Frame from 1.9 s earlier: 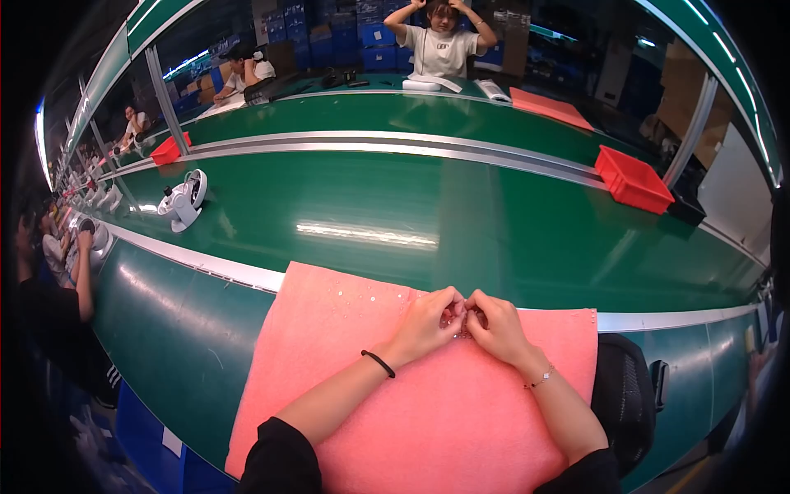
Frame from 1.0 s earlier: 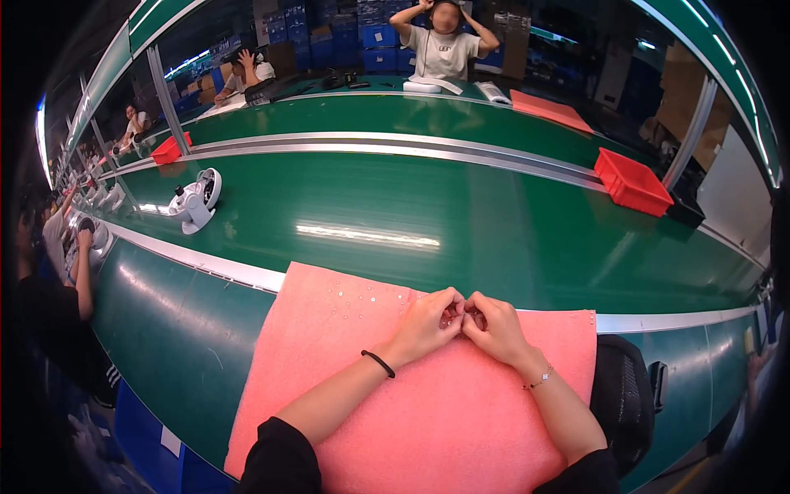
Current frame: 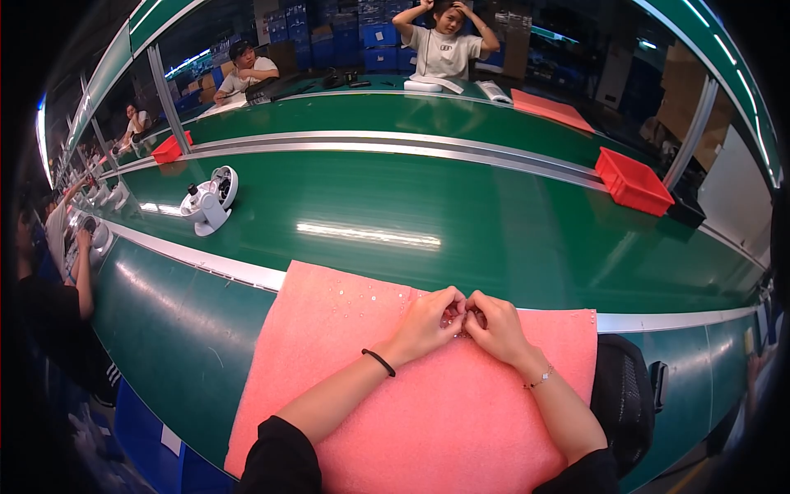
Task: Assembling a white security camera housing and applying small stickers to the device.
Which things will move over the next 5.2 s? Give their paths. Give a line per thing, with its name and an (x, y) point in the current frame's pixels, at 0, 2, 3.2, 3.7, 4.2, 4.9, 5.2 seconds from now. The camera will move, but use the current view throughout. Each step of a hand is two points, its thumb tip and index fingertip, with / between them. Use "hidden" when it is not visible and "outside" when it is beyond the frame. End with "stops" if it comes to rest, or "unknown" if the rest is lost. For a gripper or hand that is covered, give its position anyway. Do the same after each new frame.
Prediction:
white security camera with black face: (210, 201) (210, 201) (269, 203) (303, 245) (238, 306) (303, 442) (310, 431)
left hand: (461, 316)/(457, 308) (462, 319)/(457, 310) (241, 196)/(247, 204) (273, 172)/(269, 200) (273, 187)/(275, 220) (393, 381)/(389, 385) (326, 354)/(334, 346)
right hand: (469, 313)/(471, 310) (467, 320)/(472, 314) (461, 316)/(457, 316) (403, 405)/(362, 383) (453, 387)/(397, 363) (416, 426)/(409, 373) (427, 402)/(421, 367)

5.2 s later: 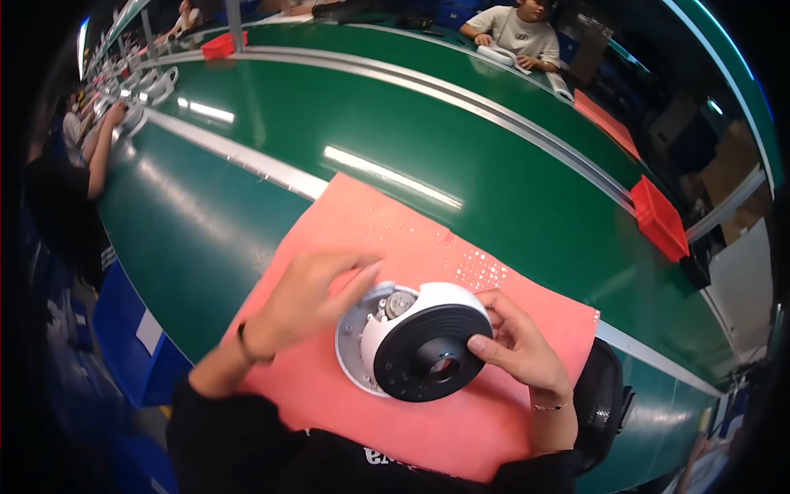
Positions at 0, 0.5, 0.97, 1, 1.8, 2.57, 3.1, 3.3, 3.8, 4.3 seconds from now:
white security camera with black face: (417, 341) (402, 346) (391, 339) (391, 338) (380, 342) (382, 341) (393, 347) (397, 345) (424, 338) (438, 328)
left hand: (375, 277)/(379, 272) (355, 382)/(342, 338) (358, 364)/(315, 349) (358, 363)/(314, 349) (352, 358)/(309, 348) (349, 352)/(302, 344) (340, 359)/(304, 348) (337, 356)/(305, 344) (358, 384)/(362, 299) (371, 372)/(371, 286)
right hand: (463, 341)/(460, 309) (418, 351)/(426, 335) (425, 316)/(450, 331) (425, 315)/(450, 331) (384, 387)/(385, 331) (385, 369)/(379, 320) (371, 379)/(356, 349) (382, 350)/(386, 302) (388, 353)/(401, 293) (390, 340)/(419, 277)

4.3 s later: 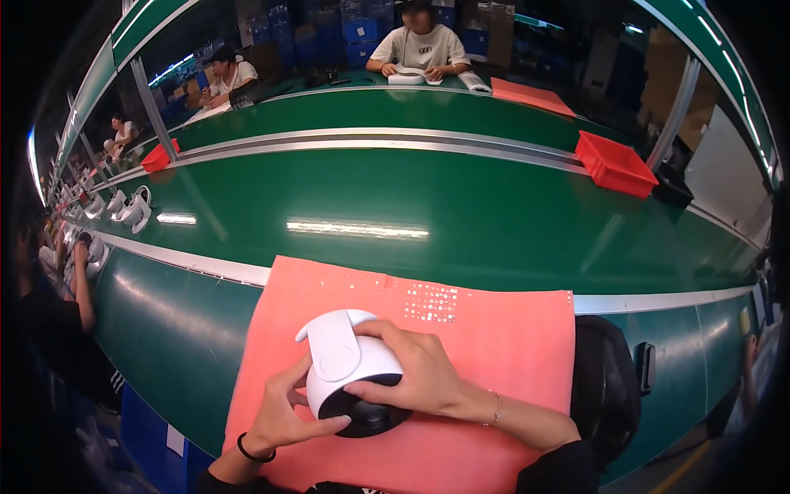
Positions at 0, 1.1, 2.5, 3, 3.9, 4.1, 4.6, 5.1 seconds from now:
white security camera with black face: (354, 373) (415, 261) (600, 237) stops
left hand: (347, 422)/(328, 346) (325, 254)/(360, 238) (439, 303)/(439, 303) (439, 301)/(438, 304) (423, 308)/(427, 298) (421, 307)/(424, 297) (422, 306)/(423, 297) (418, 302)/(417, 299)
right hand: (351, 391)/(362, 326) (385, 318)/(433, 243) (443, 284)/(440, 285) (443, 286)/(439, 288) (429, 298)/(427, 293) stops

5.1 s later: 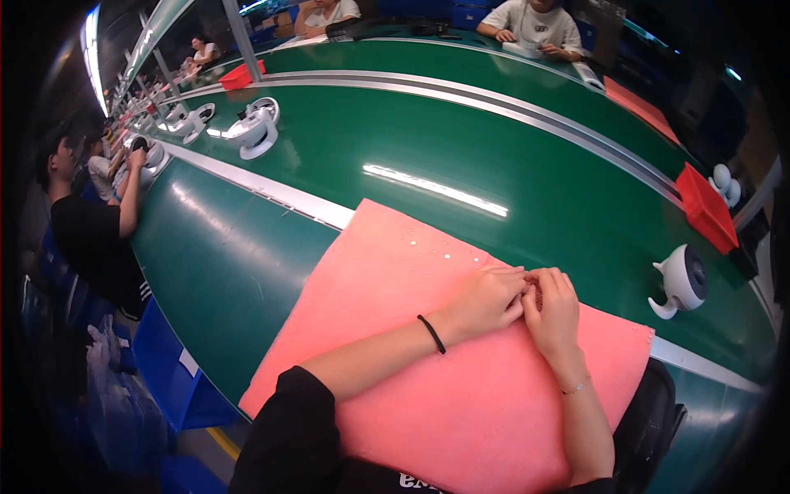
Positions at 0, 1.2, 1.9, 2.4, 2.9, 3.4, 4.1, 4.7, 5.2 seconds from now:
left hand: (520, 296)/(519, 291) (509, 301)/(518, 289) (510, 303)/(519, 291) (509, 302)/(516, 286) (503, 301)/(509, 282) (505, 303)/(515, 282) (509, 302)/(515, 282) (498, 300)/(504, 283) (401, 161)/(343, 157)
right hand: (531, 289)/(531, 284) (516, 314)/(525, 284) (529, 302)/(530, 284) (520, 304)/(533, 271) (515, 304)/(524, 281) (524, 303)/(530, 284) (530, 297)/(534, 284) (528, 296)/(531, 290) (517, 294)/(519, 290)

